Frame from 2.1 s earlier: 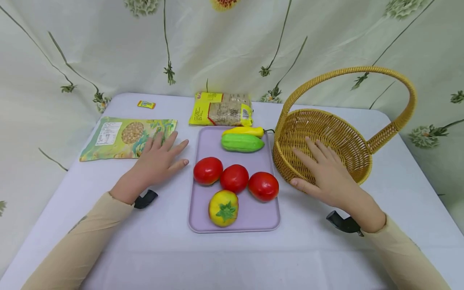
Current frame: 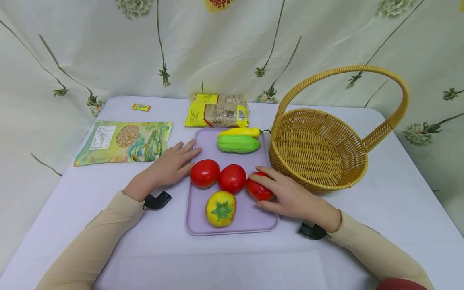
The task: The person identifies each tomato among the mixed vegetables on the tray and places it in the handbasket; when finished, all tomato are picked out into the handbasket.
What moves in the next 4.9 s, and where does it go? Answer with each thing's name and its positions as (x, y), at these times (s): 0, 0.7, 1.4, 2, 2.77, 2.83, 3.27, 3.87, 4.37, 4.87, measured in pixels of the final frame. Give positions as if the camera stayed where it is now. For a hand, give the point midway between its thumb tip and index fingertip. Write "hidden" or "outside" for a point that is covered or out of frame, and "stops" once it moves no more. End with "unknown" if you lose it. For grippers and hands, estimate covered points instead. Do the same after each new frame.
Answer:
red tomato: (260, 186) (260, 186) (261, 186) (266, 182) (286, 159) (289, 157) (297, 149) (297, 148) (296, 151) (294, 152)
right hand: (244, 191) (244, 191) (245, 191) (249, 187) (270, 160) (273, 158) (282, 150) stops

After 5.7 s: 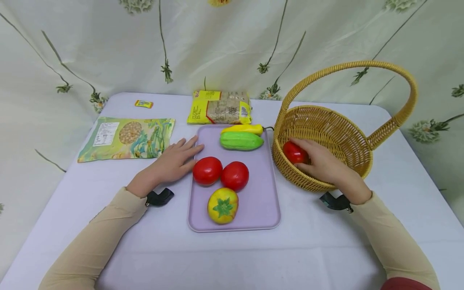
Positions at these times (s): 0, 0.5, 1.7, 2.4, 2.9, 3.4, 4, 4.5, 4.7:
right hand: (283, 151) (286, 149) (282, 149) (283, 147) (281, 143) (252, 155) (226, 168) (222, 173) (222, 173)

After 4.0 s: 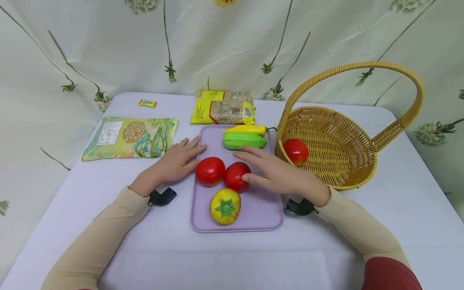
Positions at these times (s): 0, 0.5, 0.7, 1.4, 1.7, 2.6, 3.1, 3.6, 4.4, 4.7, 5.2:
red tomato: (237, 176) (237, 176) (237, 176) (237, 177) (238, 176) (240, 172) (243, 172) (243, 172) (243, 173) (245, 170) (262, 160)
right hand: (229, 168) (225, 173) (225, 173) (224, 176) (225, 175) (226, 172) (226, 173) (226, 172) (226, 173) (228, 171) (244, 163)

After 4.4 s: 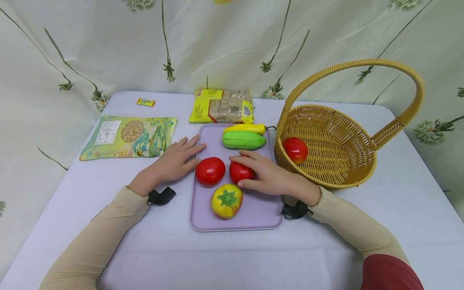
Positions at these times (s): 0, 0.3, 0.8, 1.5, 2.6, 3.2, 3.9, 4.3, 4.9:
red tomato: (243, 172) (244, 169) (261, 159) (302, 144) (324, 144) (323, 148) stops
right hand: (225, 172) (228, 171) (244, 162) (285, 143) (309, 140) (306, 143) (304, 146) stops

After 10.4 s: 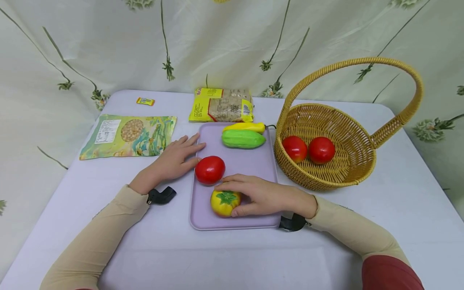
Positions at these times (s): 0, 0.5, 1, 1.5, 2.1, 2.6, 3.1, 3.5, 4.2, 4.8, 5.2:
yellow tomato with green top: (225, 201) (226, 200) (230, 195) (250, 180) (288, 156) (308, 153) (311, 153) (312, 154) (312, 158) (310, 162) (306, 161)
right hand: (214, 202) (214, 203) (218, 199) (238, 183) (277, 160) (297, 154) (299, 154) (299, 155) (300, 160) (298, 165) (295, 163)

